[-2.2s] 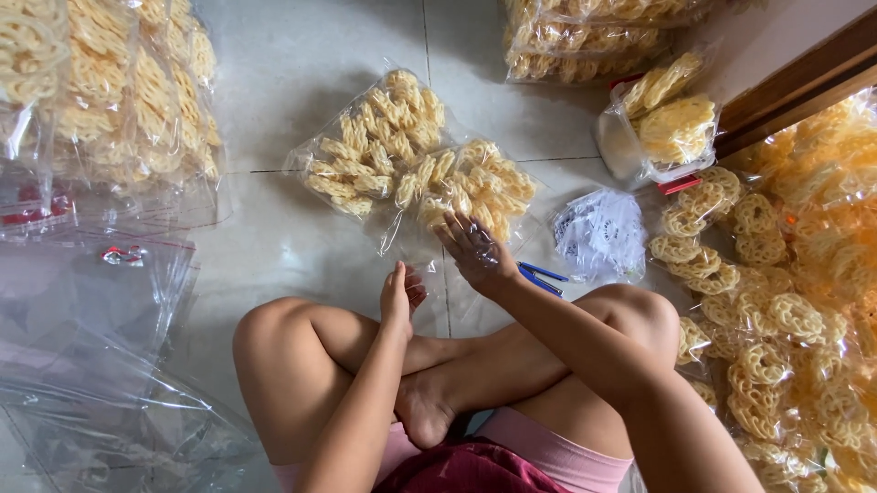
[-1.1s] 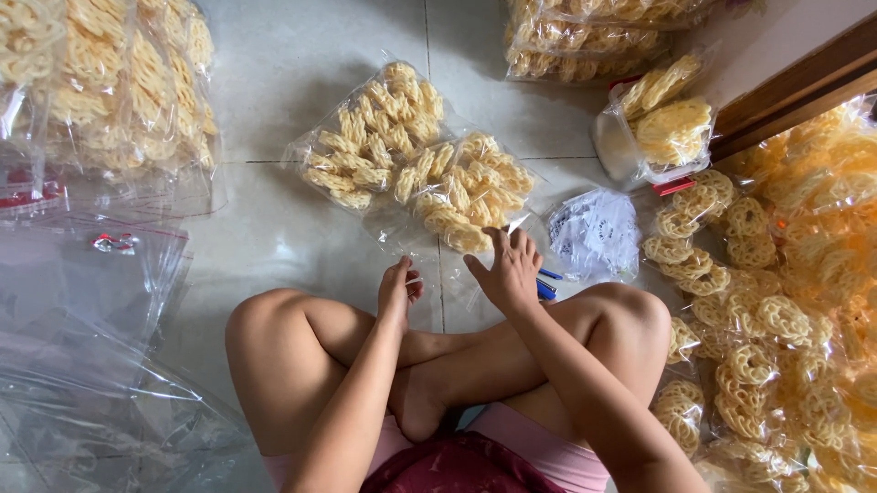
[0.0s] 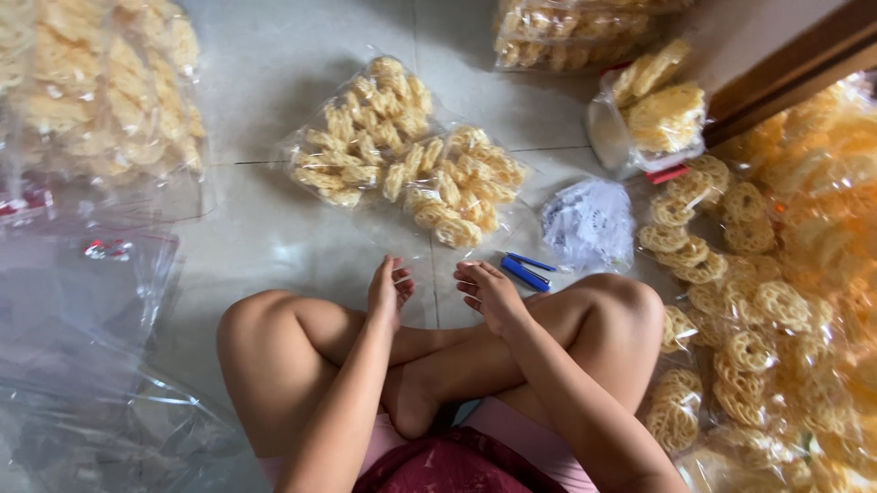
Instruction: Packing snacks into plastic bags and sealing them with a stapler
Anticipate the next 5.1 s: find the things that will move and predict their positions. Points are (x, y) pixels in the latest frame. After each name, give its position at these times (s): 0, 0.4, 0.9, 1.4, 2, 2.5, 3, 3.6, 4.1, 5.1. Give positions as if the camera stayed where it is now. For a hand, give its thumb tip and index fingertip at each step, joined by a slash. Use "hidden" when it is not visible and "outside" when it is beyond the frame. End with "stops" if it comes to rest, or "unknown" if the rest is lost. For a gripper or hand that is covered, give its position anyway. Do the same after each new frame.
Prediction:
large clear bag of cracker packs: (404, 156) (403, 158) (403, 157) (403, 158) (409, 160) (403, 151) (391, 166) (391, 166) (391, 166) (396, 173)
small pack of yellow crackers: hidden hidden hidden hidden (845, 395) (778, 345) (756, 297) (419, 324) (397, 324) (537, 274)
left hand: (387, 255)/(401, 261) (377, 261)/(392, 267) (375, 264)/(389, 266) (373, 261)/(384, 264) (371, 261)/(381, 262) (369, 259)/(378, 260) (383, 282)/(382, 274) (408, 329)/(410, 330) (397, 329)/(390, 311) (445, 276)/(435, 242)
right hand: (463, 265)/(459, 266) (538, 260)/(543, 241) (667, 303)/(679, 287) (657, 306)/(660, 298) (858, 402)/outside (767, 350)/(777, 377) (767, 346)/(752, 339) (407, 401)/(434, 298) (432, 361)/(442, 305) (543, 285)/(533, 259)

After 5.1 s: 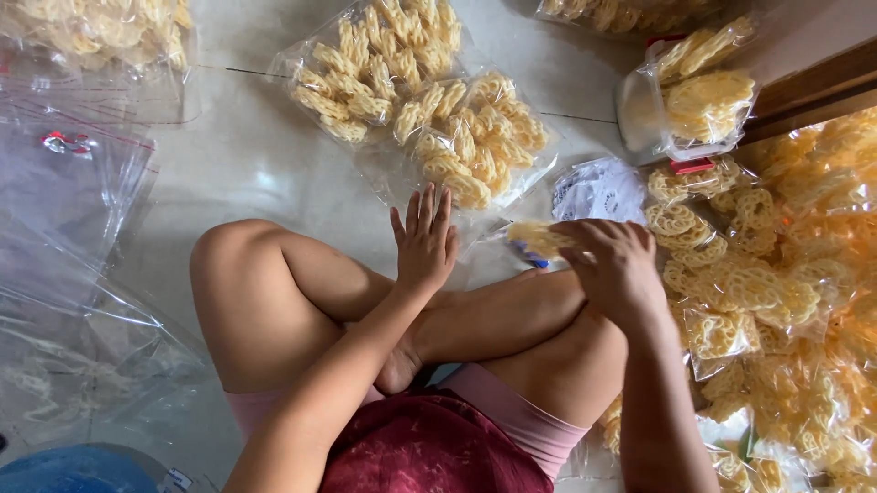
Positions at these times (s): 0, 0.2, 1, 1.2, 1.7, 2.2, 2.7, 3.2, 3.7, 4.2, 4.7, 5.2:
large clear bag of cracker packs: (418, 107) (420, 104) (418, 97) (417, 96) (428, 89) (426, 89) (411, 84) stops
small pack of yellow crackers: (551, 241) (505, 220) (434, 179) (437, 176) (448, 160) (439, 172) (427, 161) stops
small pack of yellow crackers: (761, 290) (761, 290) (761, 290) (761, 290) (761, 290) (761, 290) (814, 299) (819, 283) hidden hidden hidden hidden
small pack of yellow crackers: (685, 236) (685, 236) (685, 236) (685, 236) (685, 236) (685, 236) (685, 236) (685, 236) (685, 236) (720, 219) (543, 254) (405, 241)
left hand: (453, 228)/(449, 190) (455, 222)/(449, 187) (407, 207)/(414, 213) (403, 203)/(416, 215) (402, 212)/(406, 217) (395, 202)/(395, 208) (384, 199)/(392, 202) (368, 201)/(382, 200) (361, 203)/(373, 199) (356, 206)/(367, 200) (437, 227)/(443, 212) (412, 257)/(393, 239)
right hand: (560, 252)/(555, 224) (520, 229)/(525, 205) (422, 202)/(432, 164) (410, 210)/(405, 184) (448, 193)/(427, 168) (444, 242)/(445, 185) (708, 253)/(736, 231) outside (777, 238)/(795, 216) (709, 223)/(742, 209) (573, 236)/(565, 231) (408, 277)/(424, 249)

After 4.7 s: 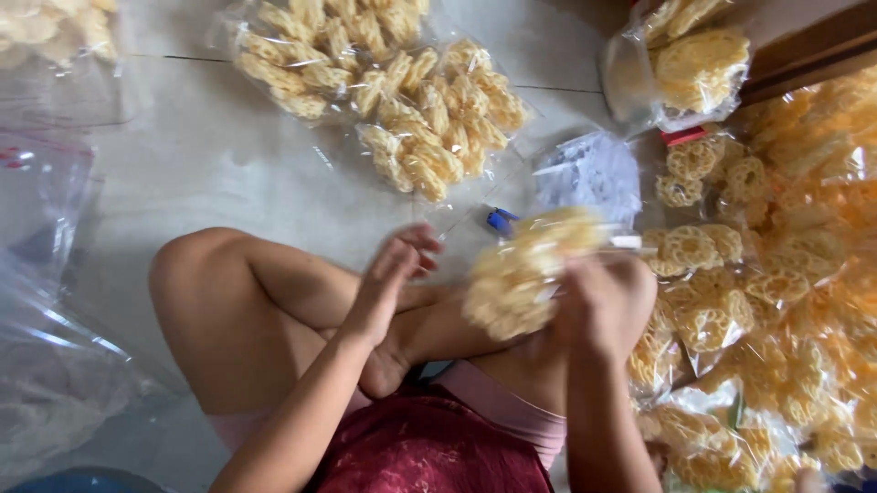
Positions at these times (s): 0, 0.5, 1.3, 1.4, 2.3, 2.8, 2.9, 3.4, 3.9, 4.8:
large clear bag of cracker packs: (380, 79) (380, 79) (380, 79) (380, 79) (393, 89) (394, 90) (390, 92) (373, 92) (374, 83) (373, 91)
small pack of yellow crackers: (532, 271) (388, 256) (363, 250) (369, 251) (551, 235) (465, 228) (463, 223) (407, 201) (368, 166) (352, 180)
left hand: (417, 250)/(424, 228) (394, 277)/(373, 254) (334, 253)/(351, 239) (341, 253)/(356, 240) (443, 238)/(432, 189) (432, 223)/(424, 187) (423, 223)/(415, 186) (379, 229)/(368, 184) (383, 233)/(378, 193) (351, 175)/(353, 181)
right hand: (563, 254)/(555, 247) (390, 299)/(406, 265) (403, 292)/(411, 243) (402, 290)/(408, 240) (569, 263)/(556, 226) (463, 241)/(472, 214) (459, 232)/(472, 209) (410, 218)/(423, 208) (379, 227)/(377, 197) (398, 204)/(403, 203)

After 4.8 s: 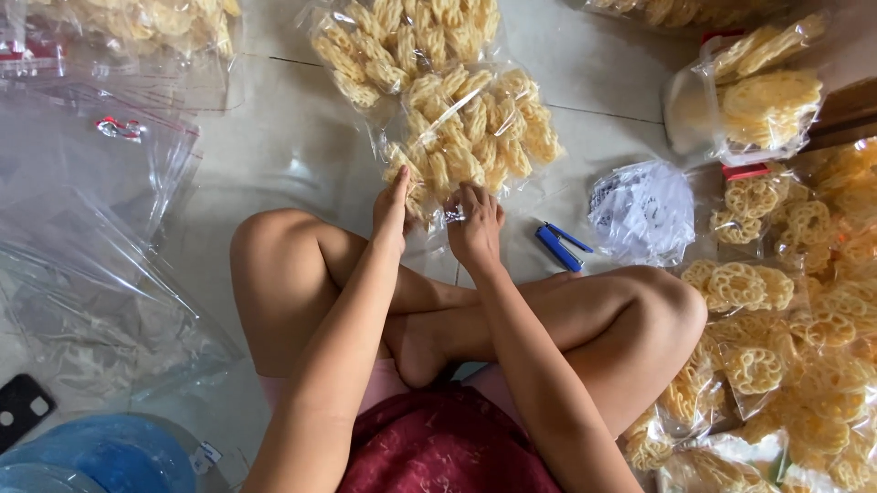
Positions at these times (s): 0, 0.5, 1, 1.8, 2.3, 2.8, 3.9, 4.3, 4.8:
large clear bag of cracker packs: (436, 93) (444, 99) (446, 93) (461, 85) (437, 75) (451, 69) (448, 78) stops
left hand: (406, 169)/(404, 177) (400, 169)/(399, 186) (425, 181)/(405, 190) (505, 181)/(513, 139) (531, 153)/(530, 117) (542, 180)/(556, 142) (410, 229)/(412, 200) stops
right hand: (447, 201)/(452, 200) (432, 237)/(453, 245) (416, 211)/(417, 214) (530, 195)/(527, 195) (555, 171)/(552, 175) (543, 170)/(559, 163) (652, 210)/(655, 211) (601, 209)/(598, 206) (626, 216)/(666, 224)

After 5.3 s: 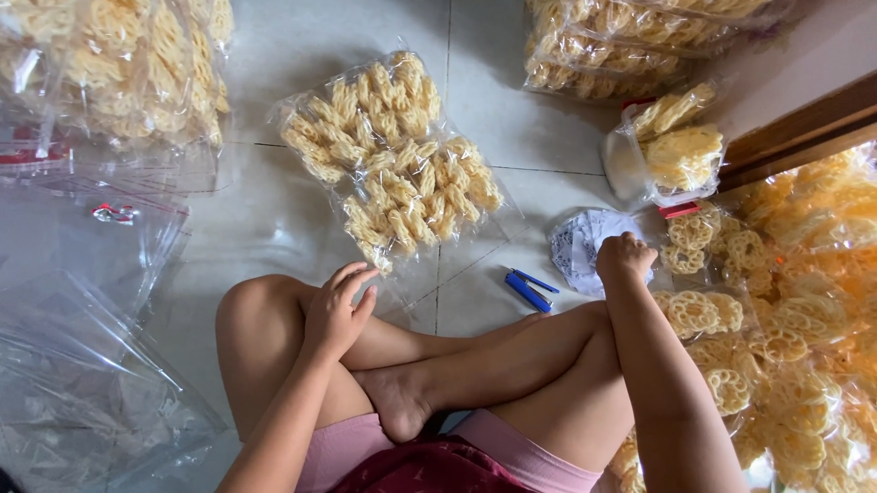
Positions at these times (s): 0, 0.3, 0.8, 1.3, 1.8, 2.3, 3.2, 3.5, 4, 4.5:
white printed paper label: hidden hidden hidden hidden hidden hidden (538, 232) (417, 292) (440, 336) (496, 249)
left hand: (374, 291)/(377, 274) (374, 291)/(378, 274) (376, 292)/(380, 275) (377, 292)/(381, 276) (378, 292)/(381, 275) (378, 292)/(381, 276) (400, 303)/(406, 282) (416, 300)/(422, 324) (435, 332)/(419, 331) (399, 297)/(358, 253)
right hand: (608, 260)/(616, 256) (596, 260)/(622, 258) (607, 261)/(621, 256) (597, 259)/(619, 258) (617, 254)/(619, 257) (596, 244)/(616, 251) (545, 244)/(554, 251) (436, 319)/(440, 309) (443, 322)/(446, 316) (498, 236)/(510, 235)

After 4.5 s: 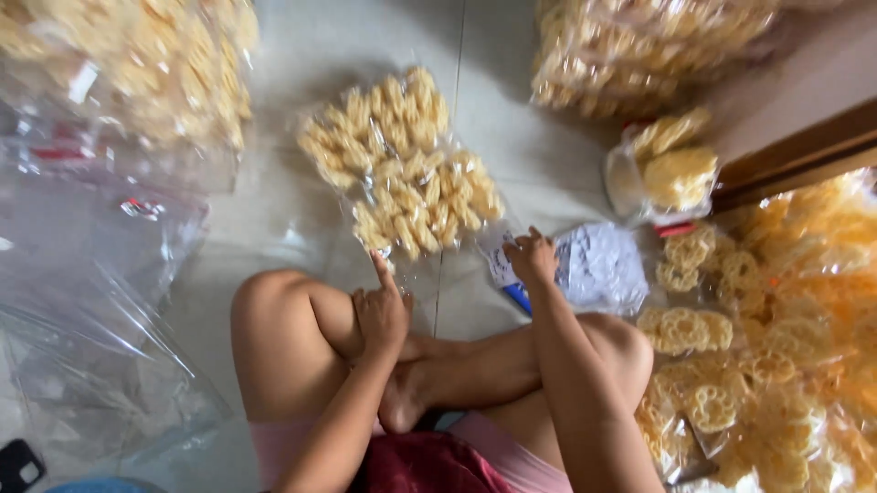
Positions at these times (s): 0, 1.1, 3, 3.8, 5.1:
large clear bag of cracker packs: (401, 164) (459, 258) (481, 256) (458, 250) (472, 290)
white printed paper label: (502, 255) (657, 307) (524, 332) (524, 332) hidden
left hand: (407, 296)/(370, 253) (282, 218)/(289, 165) (391, 345)/(423, 320) (361, 335)/(393, 316) (315, 308)/(306, 301)
right hand: (504, 242)/(516, 242) (671, 278)/(665, 277) unknown

